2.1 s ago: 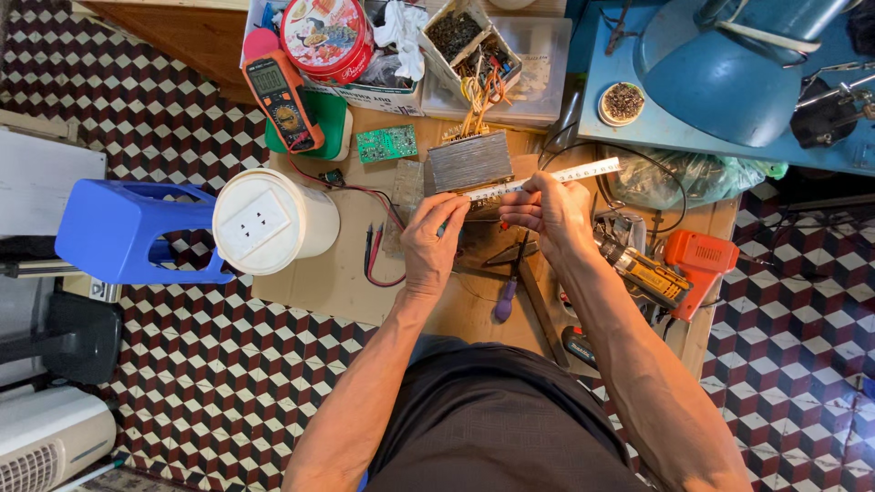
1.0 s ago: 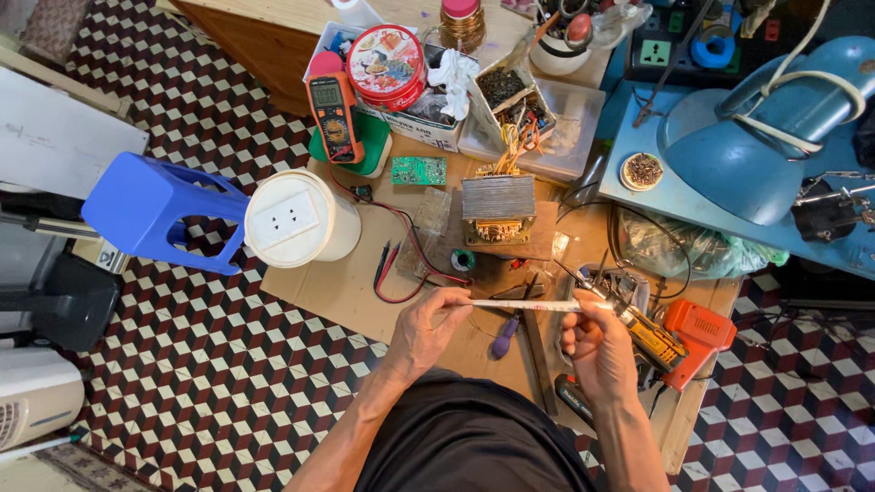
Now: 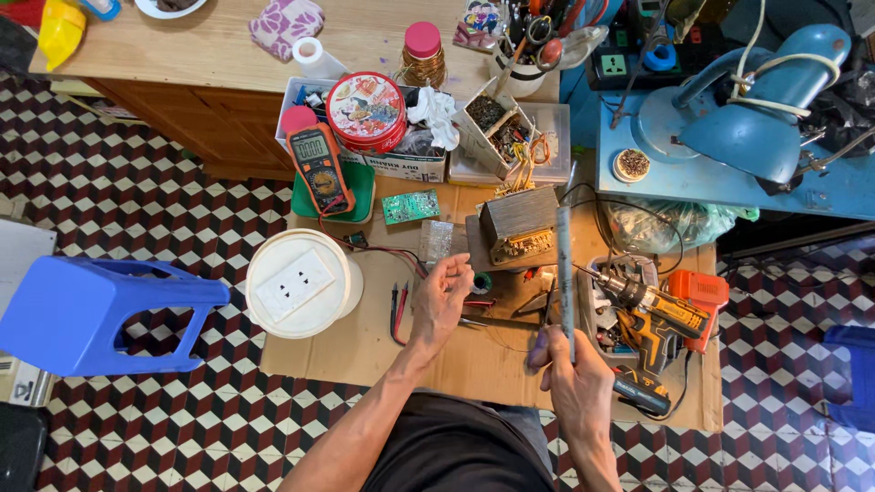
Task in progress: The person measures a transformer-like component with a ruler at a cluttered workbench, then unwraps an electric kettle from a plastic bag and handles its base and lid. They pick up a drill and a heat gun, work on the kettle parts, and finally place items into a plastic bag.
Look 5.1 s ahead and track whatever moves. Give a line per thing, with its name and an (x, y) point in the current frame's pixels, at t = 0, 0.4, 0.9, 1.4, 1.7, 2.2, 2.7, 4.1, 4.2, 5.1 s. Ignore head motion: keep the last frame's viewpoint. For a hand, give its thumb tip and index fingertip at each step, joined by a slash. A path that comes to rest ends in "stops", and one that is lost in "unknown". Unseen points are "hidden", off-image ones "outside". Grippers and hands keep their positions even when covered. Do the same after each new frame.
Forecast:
white numbered ruler strip: (565, 280) (574, 297) (504, 346) (446, 208) (460, 209) (574, 319) (511, 308) (568, 327) (567, 328) (566, 361)
left hand: (469, 275)/(466, 261) (474, 278)/(472, 265) (479, 309)/(487, 282) (471, 231)/(464, 234) (479, 235)/(467, 232) (519, 300)/(513, 294) (472, 324)/(465, 320) (524, 358)/(525, 357) (523, 356)/(523, 356) (511, 369)/(508, 358)
right hand: (554, 329)/(542, 340) (554, 343)/(540, 350) (504, 364)/(509, 336) (523, 353)/(547, 316) (533, 381)/(556, 355) (532, 348)/(558, 321) (540, 377)/(553, 330) (532, 373)/(503, 386) (537, 368)/(502, 385) (545, 361)/(527, 355)

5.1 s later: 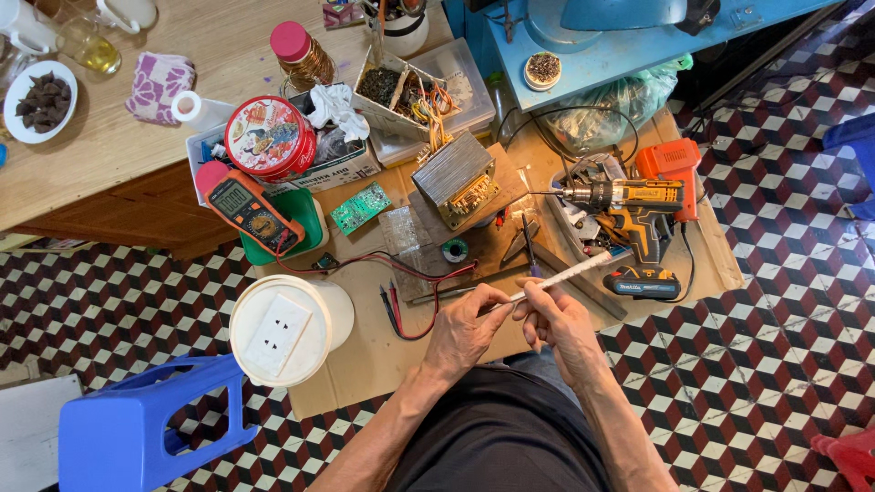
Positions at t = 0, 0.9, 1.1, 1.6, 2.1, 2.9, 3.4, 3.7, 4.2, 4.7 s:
white numbered ruler strip: (558, 279) (558, 304) (556, 304) (553, 304) (553, 306) (551, 307) stops
left hand: (508, 310)/(502, 301) (439, 215)/(426, 183) stops
right hand: (538, 288)/(522, 289) (543, 300)/(531, 309) (543, 299)/(530, 312) (541, 300)/(528, 313) stops

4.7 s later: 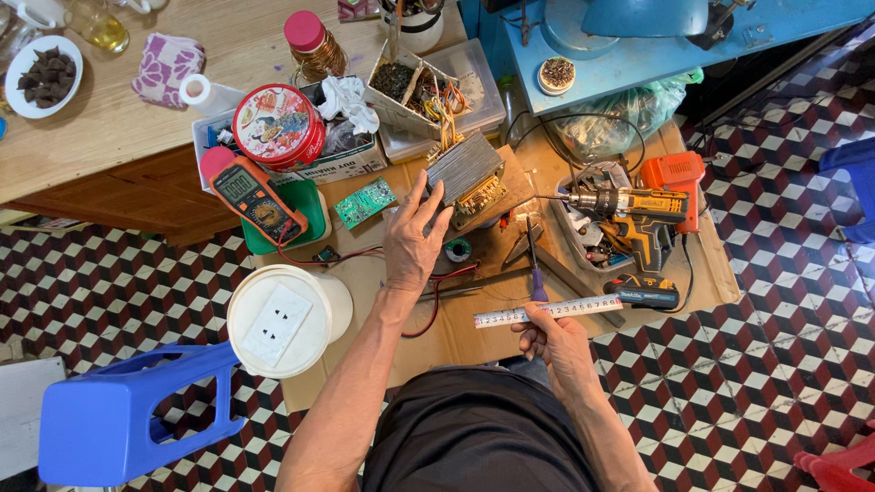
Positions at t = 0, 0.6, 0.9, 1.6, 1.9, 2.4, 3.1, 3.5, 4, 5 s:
white numbered ruler strip: (548, 312) (548, 312) (547, 312) (569, 262) (483, 241) (486, 216) (517, 160) (511, 161) stops
left hand: (452, 214)/(440, 185) (451, 213)/(440, 185) (452, 213)/(440, 184) (476, 249)/(489, 241) (404, 196)/(419, 202) (455, 181)/(462, 194) (450, 189)/(414, 171) stops
right hand: (537, 307)/(526, 317) (537, 309)/(529, 319) (536, 309)/(527, 319) (557, 255)/(542, 244) (513, 257)/(501, 253) (505, 232)/(491, 237) (521, 172)/(517, 166) (521, 172)/(513, 164) (520, 178)/(513, 173) (517, 175)/(509, 174)

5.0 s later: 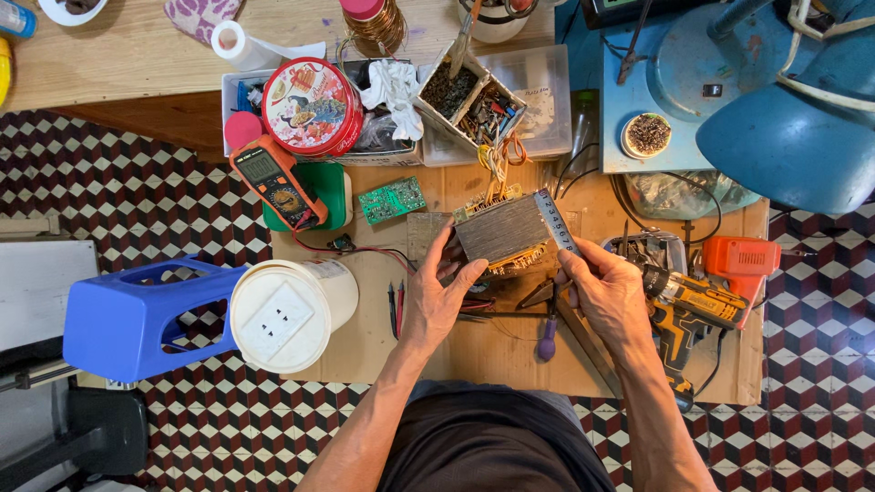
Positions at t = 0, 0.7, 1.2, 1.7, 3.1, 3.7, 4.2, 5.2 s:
white numbered ruler strip: (559, 232) (560, 233) (560, 233) (559, 232) (560, 234) (559, 233) (560, 234) (582, 251)
right hand: (565, 256)/(557, 245) (563, 258)/(556, 244) (564, 258)/(557, 247) (565, 257)/(556, 246) (565, 259)/(559, 248) (565, 259)/(559, 246) (566, 258)/(560, 247) (578, 276)/(571, 272)

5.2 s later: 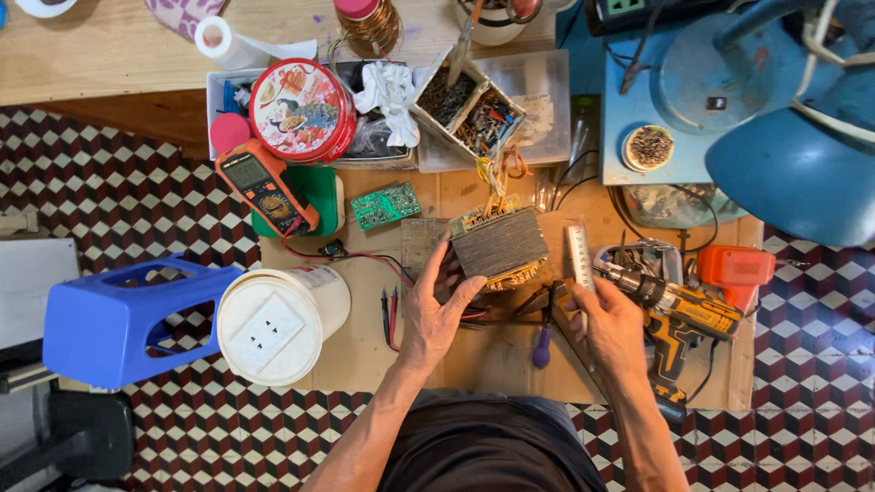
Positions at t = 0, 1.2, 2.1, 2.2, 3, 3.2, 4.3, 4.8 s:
white numbered ruler strip: (581, 262) (595, 360) (595, 360) (595, 360) (595, 360) hidden hidden hidden
transformer with yellow wires: (499, 246) (499, 246) (499, 246) (499, 246) (499, 246) (488, 237) (396, 352) (397, 396)
left hand: (480, 283)/(448, 235) (562, 355)/(622, 352) (479, 368)/(496, 394) (482, 357)/(492, 373) (475, 295)/(419, 254) (484, 279)/(439, 213) (424, 398)/(372, 363) (414, 433)/(376, 402)
right hand: (577, 288)/(570, 283) (579, 400)/(594, 345) (552, 381)/(543, 349) (558, 381)/(549, 352) (512, 294)/(563, 220) (461, 258)/(534, 176) (402, 387)/(401, 291) (399, 418)/(402, 342)

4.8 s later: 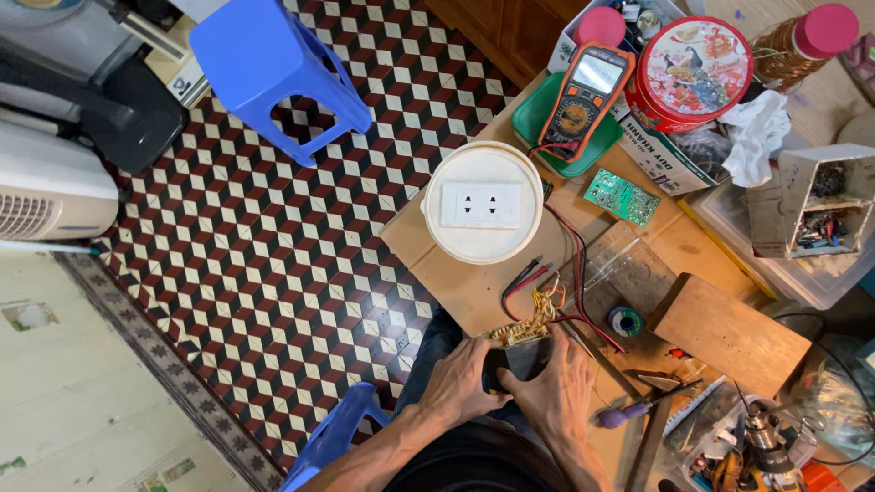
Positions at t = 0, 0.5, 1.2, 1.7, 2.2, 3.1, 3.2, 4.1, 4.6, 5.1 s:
transformer with yellow wires: (518, 358) (528, 347) (526, 365) (538, 361) (538, 357) (536, 363) (535, 362) (529, 355) (523, 327) (501, 214)
round white lid with power socket: (481, 204) (486, 209) (523, 222) (523, 226) (489, 211) (499, 222) (526, 220) (543, 229) (432, 263) (395, 283)
white plastic bucket: (492, 254) (483, 228) (506, 222) (547, 203) (547, 203) (547, 203) (547, 203) (490, 204) (365, 219) (295, 236)
left hand: (507, 398)/(494, 346) (459, 207)/(443, 181) (495, 224)/(473, 200) (488, 217)/(475, 203) (441, 201)/(442, 198) (451, 209)/(451, 205) (482, 206)/(477, 201) (479, 219)/(481, 188) (368, 260)/(369, 235) (333, 288)/(331, 264)
right hand: (502, 375)/(556, 324) (511, 370)/(573, 336) (506, 382)/(571, 360) (515, 376)/(581, 352) (513, 374)/(577, 348) (514, 379)/(579, 353) (514, 380)/(579, 353) (510, 378)/(560, 345) (508, 355)/(554, 315) (496, 250)/(523, 199)

